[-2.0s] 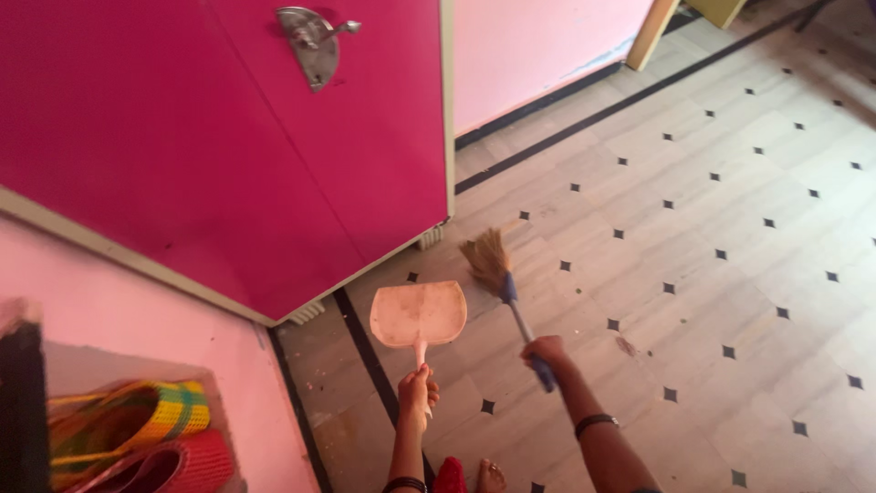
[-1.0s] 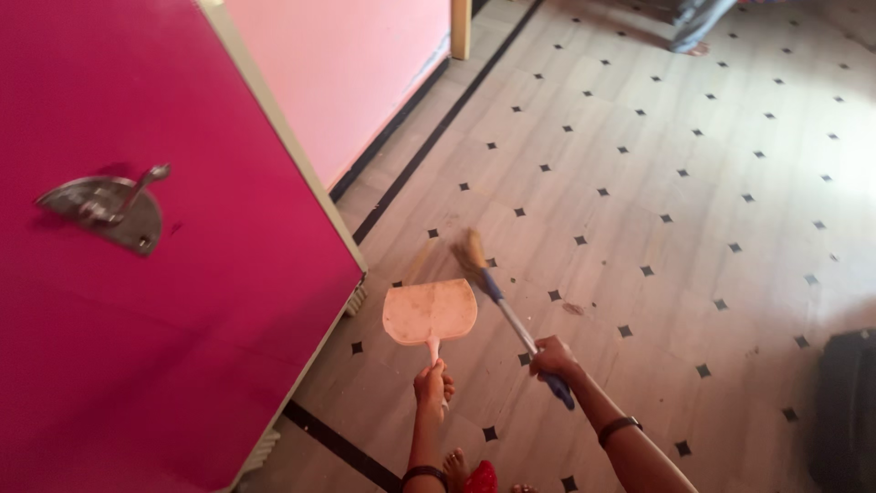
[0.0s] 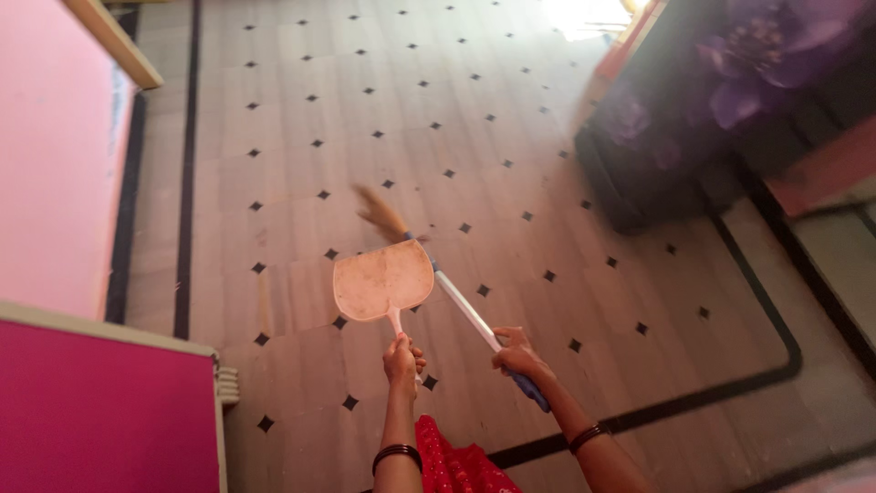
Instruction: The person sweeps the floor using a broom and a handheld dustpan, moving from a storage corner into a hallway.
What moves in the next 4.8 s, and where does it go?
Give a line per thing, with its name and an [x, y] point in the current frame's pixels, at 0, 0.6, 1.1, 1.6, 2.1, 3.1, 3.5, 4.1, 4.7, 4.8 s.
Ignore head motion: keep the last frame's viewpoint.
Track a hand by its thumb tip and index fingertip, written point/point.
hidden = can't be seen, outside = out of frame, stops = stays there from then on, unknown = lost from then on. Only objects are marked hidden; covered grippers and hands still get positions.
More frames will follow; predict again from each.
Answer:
peach plastic dustpan: [385, 286] [430, 299] [402, 278] [427, 290] [406, 290] [403, 262] [424, 265] [438, 258] [493, 271] [498, 275]
grass broom with blue and silver handle: [441, 277] [572, 399] [432, 319] [529, 397] [421, 340] [390, 315] [499, 316] [470, 321] [571, 358] [588, 391]
left hand: [401, 333]/[412, 339] [415, 342]/[421, 354] [383, 317]/[389, 331] [406, 332]/[411, 344] [387, 334]/[392, 345] [375, 299]/[378, 311] [395, 299]/[397, 311] [410, 289]/[411, 302] [463, 300]/[462, 312] [467, 302]/[466, 315]
right hand: [493, 362]/[495, 330] [524, 429]/[533, 436] [415, 386]/[424, 382] [466, 436]/[478, 439] [396, 405]/[409, 403] [353, 370]/[368, 369] [434, 391]/[461, 391] [416, 375]/[429, 375] [499, 407]/[510, 416] [516, 417]/[524, 425]

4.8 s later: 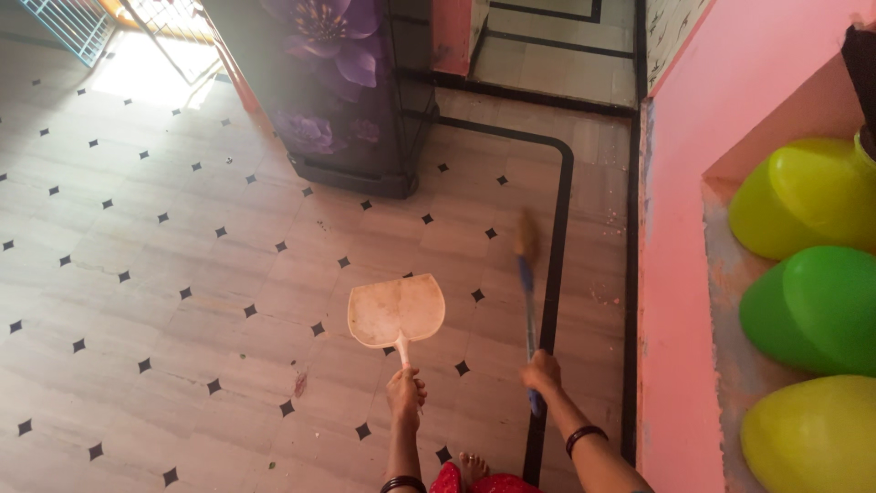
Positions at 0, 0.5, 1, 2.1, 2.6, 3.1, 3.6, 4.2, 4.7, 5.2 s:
peach plastic dustpan: [397, 316] [397, 304] [387, 288] [352, 271] [335, 255] [336, 252] [327, 266] [306, 286] [279, 326] [292, 340]
grass broom with blue and silver handle: [530, 296] [418, 337] [490, 268] [461, 259] [387, 268] [387, 243] [378, 238] [375, 231] [333, 319] [384, 275]
left hand: [407, 361]/[417, 368] [402, 347]/[413, 356] [396, 326]/[405, 333] [361, 309]/[372, 317] [344, 291]/[354, 299] [347, 286]/[357, 293] [340, 301]/[352, 307] [329, 320]/[343, 323] [303, 362]/[316, 362] [320, 374]/[333, 371]
right hand: [525, 369]/[533, 365] [458, 397]/[456, 387] [501, 350]/[511, 341] [469, 330]/[473, 331] [429, 322]/[429, 315] [416, 296]/[419, 292] [408, 295]/[411, 289] [436, 286]/[431, 269] [377, 356]/[376, 350] [434, 342]/[432, 331]

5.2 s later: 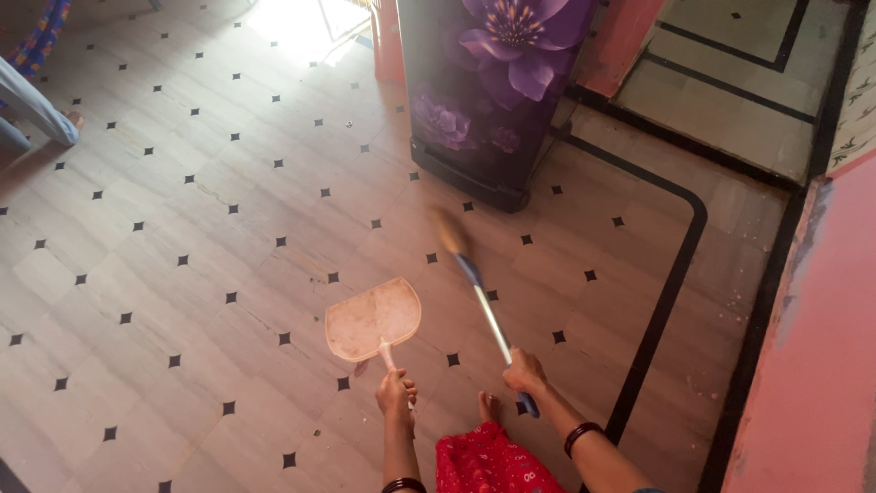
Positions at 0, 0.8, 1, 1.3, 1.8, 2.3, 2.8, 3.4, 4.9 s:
peach plastic dustpan: [375, 325] [360, 335] [373, 327] [369, 321] [391, 283] [386, 261] [385, 218] [370, 187] [341, 179]
grass broom with blue and silver handle: [478, 289] [422, 299] [485, 297] [452, 308] [473, 249] [434, 252] [455, 228] [432, 194] [389, 155]
left hand: [392, 367]/[404, 368] [381, 373]/[393, 373] [394, 369]/[404, 368] [389, 358]/[401, 360] [410, 322]/[420, 324] [403, 301]/[414, 305] [400, 253]/[410, 257] [384, 221]/[395, 227] [360, 214]/[372, 219]
right hand: [509, 376]/[509, 361] [483, 393]/[476, 371] [503, 374]/[507, 367] [473, 375]/[478, 364] [512, 332]/[510, 319] [482, 297]/[476, 289] [462, 285]/[467, 274] [464, 260]/[464, 252] [417, 205]/[419, 202]

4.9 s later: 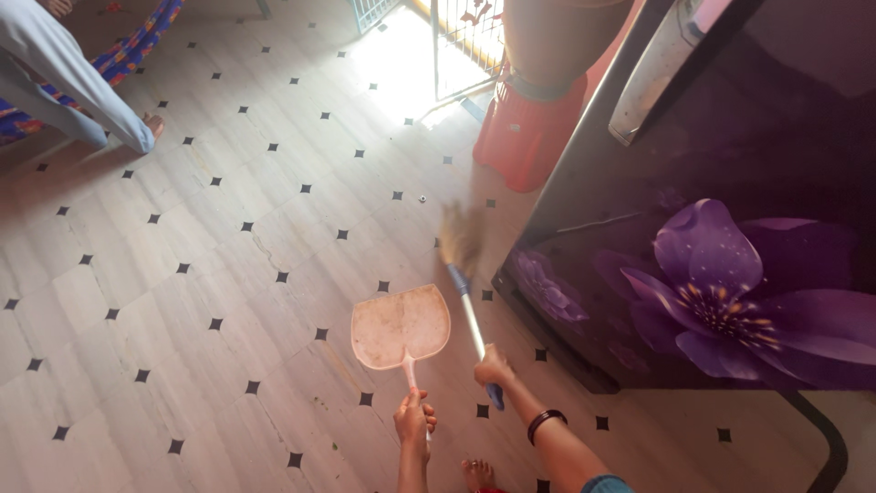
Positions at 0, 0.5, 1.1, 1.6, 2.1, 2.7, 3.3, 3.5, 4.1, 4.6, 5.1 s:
peach plastic dustpan: [402, 331] [384, 349] [358, 429] [358, 464] outside outside outside outside outside outside outside
grass broom with blue and silver handle: [465, 299] [427, 309] [424, 402] [456, 351] [409, 482] [485, 451] outside outside outside outside outside
left hand: [413, 386]/[426, 392] [407, 399]/[420, 401] [385, 478]/[402, 474] outside outside outside outside outside outside outside outside
right hand: [483, 377]/[486, 367] [504, 397]/[494, 357] [474, 491]/[480, 471] [538, 432]/[535, 413] outside outside/[550, 484] outside/[517, 487] outside outside outside outside/[445, 485]

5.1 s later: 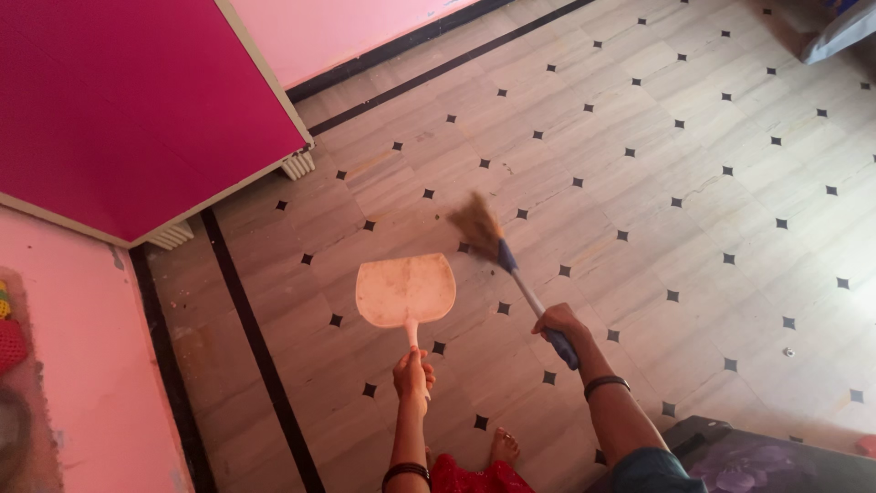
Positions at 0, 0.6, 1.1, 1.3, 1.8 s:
peach plastic dustpan: [407, 294] [410, 285] [419, 289] [427, 290] [433, 281]
grass broom with blue and silver handle: [515, 274] [448, 311] [510, 337] [548, 297] [536, 260]
left hand: [413, 347]/[426, 353] [423, 337]/[436, 341] [429, 340]/[443, 346] [434, 342]/[447, 349] [440, 334]/[453, 341]
right hand: [529, 327]/[538, 328] [499, 384]/[493, 365] [562, 374]/[561, 368] [579, 338]/[582, 344] [565, 342]/[566, 333]

